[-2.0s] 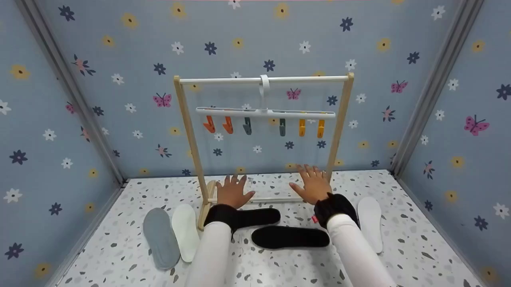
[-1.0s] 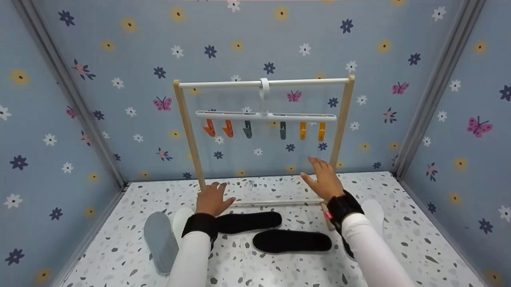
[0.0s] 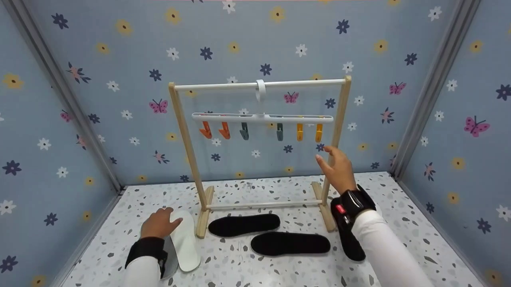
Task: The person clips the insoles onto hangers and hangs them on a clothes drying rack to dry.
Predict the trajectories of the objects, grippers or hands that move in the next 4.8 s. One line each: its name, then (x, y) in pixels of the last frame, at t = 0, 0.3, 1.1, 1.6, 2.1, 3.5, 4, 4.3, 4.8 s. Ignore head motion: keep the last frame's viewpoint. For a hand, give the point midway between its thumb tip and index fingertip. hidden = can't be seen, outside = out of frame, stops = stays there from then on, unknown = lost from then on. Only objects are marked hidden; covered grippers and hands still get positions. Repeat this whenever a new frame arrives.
gray insole: (169, 257) (169, 257) (169, 257) (169, 257) (169, 257) (161, 235) (155, 232) (161, 226) (190, 219)
left hand: (171, 212) (156, 219) (127, 246) (129, 249) (133, 249) (144, 244) (135, 235) (141, 228) (172, 219)
right hand: (314, 148) (317, 143) (317, 131) (315, 127) stops

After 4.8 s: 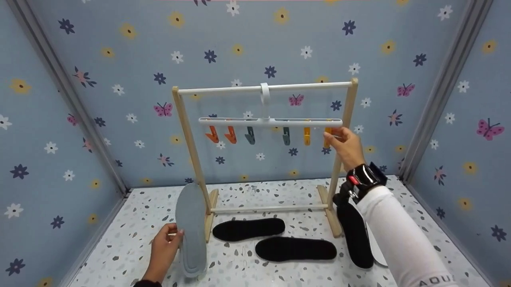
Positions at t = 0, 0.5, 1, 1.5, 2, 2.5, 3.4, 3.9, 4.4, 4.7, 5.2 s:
gray insole: (192, 230) (219, 221) (243, 212) (268, 205) (286, 204) (298, 201) (308, 196) (313, 195) (315, 191) stops
left hand: (176, 223) (205, 216) (229, 208) (253, 201) (271, 199) (283, 197) (292, 191) (298, 189) (300, 186) stops

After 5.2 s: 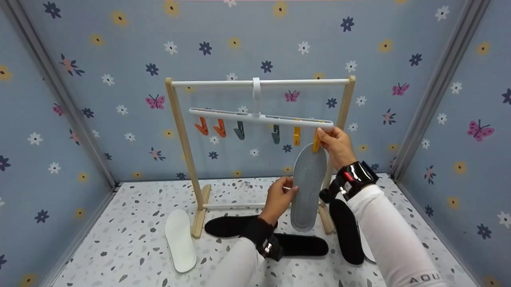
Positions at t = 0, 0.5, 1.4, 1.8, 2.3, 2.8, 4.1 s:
gray insole: (307, 187) (308, 187) (308, 175) stops
left hand: (292, 181) (292, 181) (286, 185) (276, 192) (253, 206) (228, 215) (177, 227)

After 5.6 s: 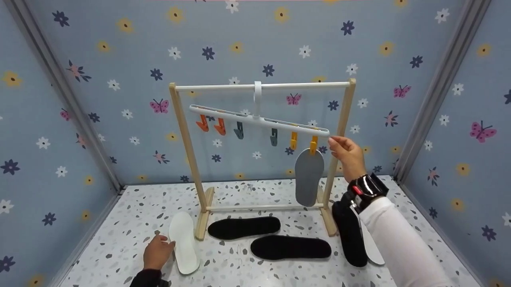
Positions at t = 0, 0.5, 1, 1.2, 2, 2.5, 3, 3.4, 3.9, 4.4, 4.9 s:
off-white insole: (184, 242) (184, 242) (184, 242) (184, 242) (184, 242) (184, 242) (184, 242) (185, 240) (185, 239) (178, 238) (178, 232)
left hand: (165, 236) (166, 238) (168, 238) (169, 237) (170, 231) (172, 229) (170, 228) (172, 230) (169, 226) (161, 221) (159, 217)
right hand: (324, 136) (326, 136) (316, 136) (311, 137) (294, 143) (293, 143) (290, 141) (291, 140) (290, 140) (292, 138) (294, 137)

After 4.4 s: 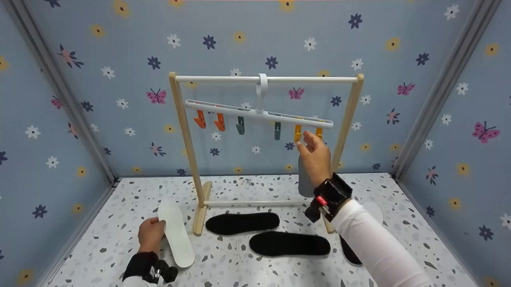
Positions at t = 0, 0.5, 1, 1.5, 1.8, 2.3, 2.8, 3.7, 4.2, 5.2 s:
off-white insole: (176, 234) (176, 228) (193, 225) (207, 224) (213, 225) (227, 227) (248, 222) (269, 203) (276, 198) (285, 194)
left hand: (157, 216) (156, 212) (175, 207) (191, 207) (198, 207) (212, 210) (233, 204) (254, 186) (261, 182) (269, 177)

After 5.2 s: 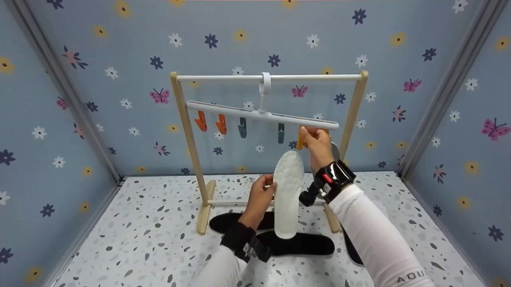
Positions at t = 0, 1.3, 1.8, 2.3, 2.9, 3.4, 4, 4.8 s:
off-white insole: (287, 194) (295, 189) (296, 188) (295, 187) (294, 180) (295, 178) (297, 174) (301, 172)
left hand: (272, 177) (279, 171) (280, 170) (280, 171) (274, 175) (265, 179) (256, 191) (241, 201)

